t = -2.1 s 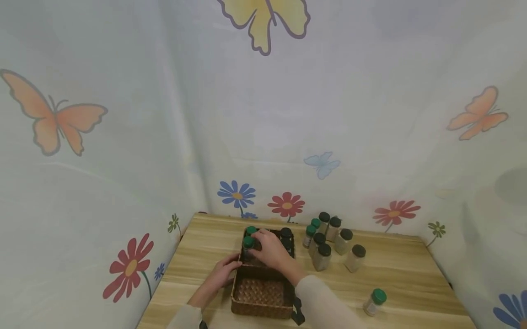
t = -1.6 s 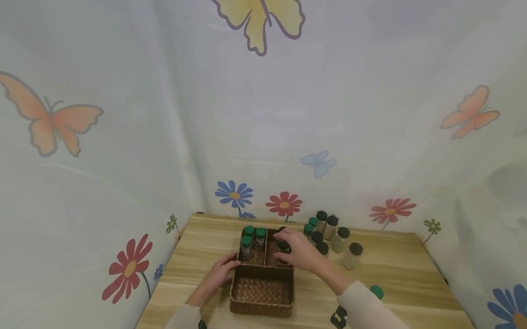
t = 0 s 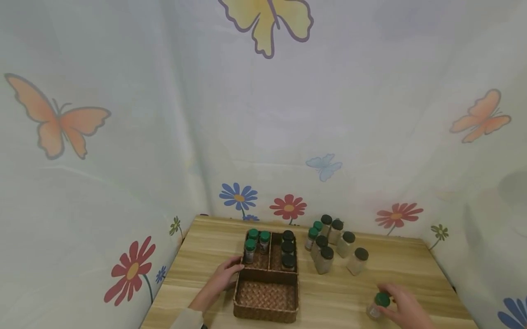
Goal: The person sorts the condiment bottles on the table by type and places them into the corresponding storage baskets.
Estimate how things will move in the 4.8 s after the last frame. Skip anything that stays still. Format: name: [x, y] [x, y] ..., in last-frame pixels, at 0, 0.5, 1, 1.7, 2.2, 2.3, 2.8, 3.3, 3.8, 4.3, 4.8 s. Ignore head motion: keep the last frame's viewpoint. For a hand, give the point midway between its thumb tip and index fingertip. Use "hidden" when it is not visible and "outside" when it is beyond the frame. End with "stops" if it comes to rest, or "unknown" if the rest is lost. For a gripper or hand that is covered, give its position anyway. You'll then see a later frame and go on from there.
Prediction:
small green-capped spice bottle: [378, 305] [379, 305] [379, 305] [379, 305] [354, 288] [347, 283] [321, 262] [289, 251] [266, 248] [263, 251] [261, 252]
right hand: [367, 294] [368, 297] [368, 298] [367, 296] [346, 278] [340, 274] [317, 255] [287, 245] [264, 241] [258, 243] [257, 245]

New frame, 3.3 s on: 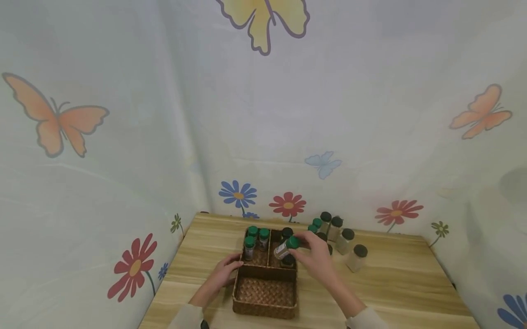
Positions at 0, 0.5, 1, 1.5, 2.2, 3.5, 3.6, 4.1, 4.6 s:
small green-capped spice bottle: [287, 248] [265, 245] [262, 248] stops
black-capped jar of brown spice: [329, 250] [329, 250] [329, 250] [329, 250] [329, 250] [323, 257] stops
right hand: [285, 242] [263, 238] [257, 240] [256, 243] [262, 239] [317, 247] stops

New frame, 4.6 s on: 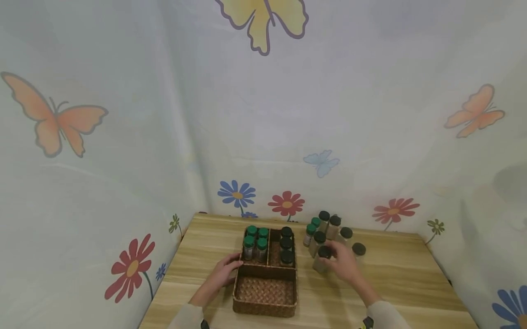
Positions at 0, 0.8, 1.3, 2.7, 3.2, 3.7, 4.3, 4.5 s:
black-capped jar of brown spice: [322, 259] [286, 265] [259, 276] [247, 277] stops
right hand: [315, 248] [282, 256] [252, 267] [242, 268] [242, 269] [242, 268] [243, 266] [247, 266]

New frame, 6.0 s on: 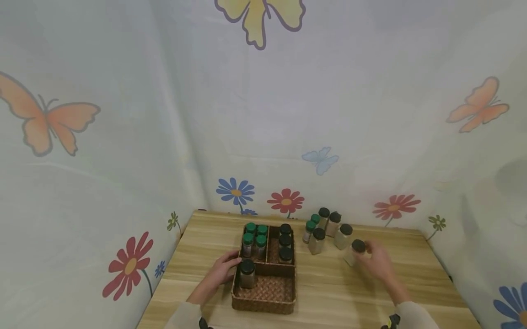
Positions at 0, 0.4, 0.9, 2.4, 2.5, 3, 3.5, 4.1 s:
black-capped jar of tan spice: [355, 252] [354, 252] [335, 249] [263, 276] stops
right hand: [351, 245] [346, 246] [328, 243] [258, 269] [258, 270] [258, 269] [261, 268] [302, 236]

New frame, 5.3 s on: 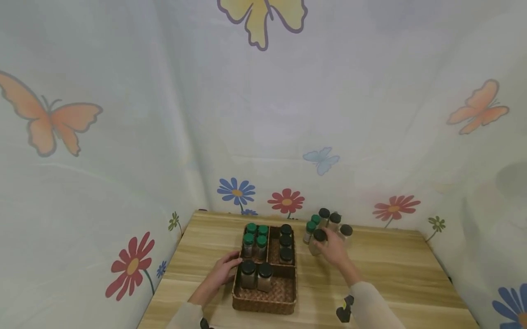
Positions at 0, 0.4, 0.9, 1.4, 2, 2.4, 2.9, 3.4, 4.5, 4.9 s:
black-capped jar of beige spice: [317, 241] [316, 243] [314, 244] [313, 245] [287, 271] [285, 278] stops
right hand: [312, 233] [309, 234] [308, 237] [305, 241] [282, 262] [279, 269] [278, 270] [278, 271] [285, 256] [304, 228]

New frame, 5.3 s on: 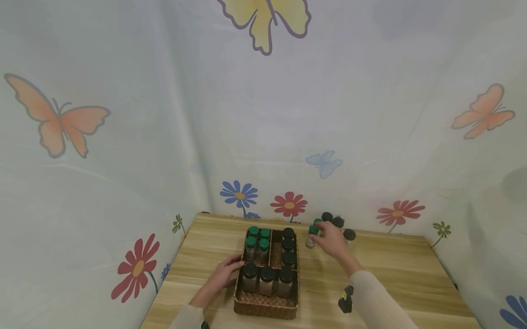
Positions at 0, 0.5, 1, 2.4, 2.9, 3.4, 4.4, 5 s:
green-capped spice bottle with white label: [312, 237] [311, 236] [312, 239] [298, 235] [261, 251] [254, 254] [251, 258] [250, 258]
right hand: [307, 228] [305, 228] [304, 231] [292, 227] [257, 240] [248, 248] [245, 252] [258, 241]

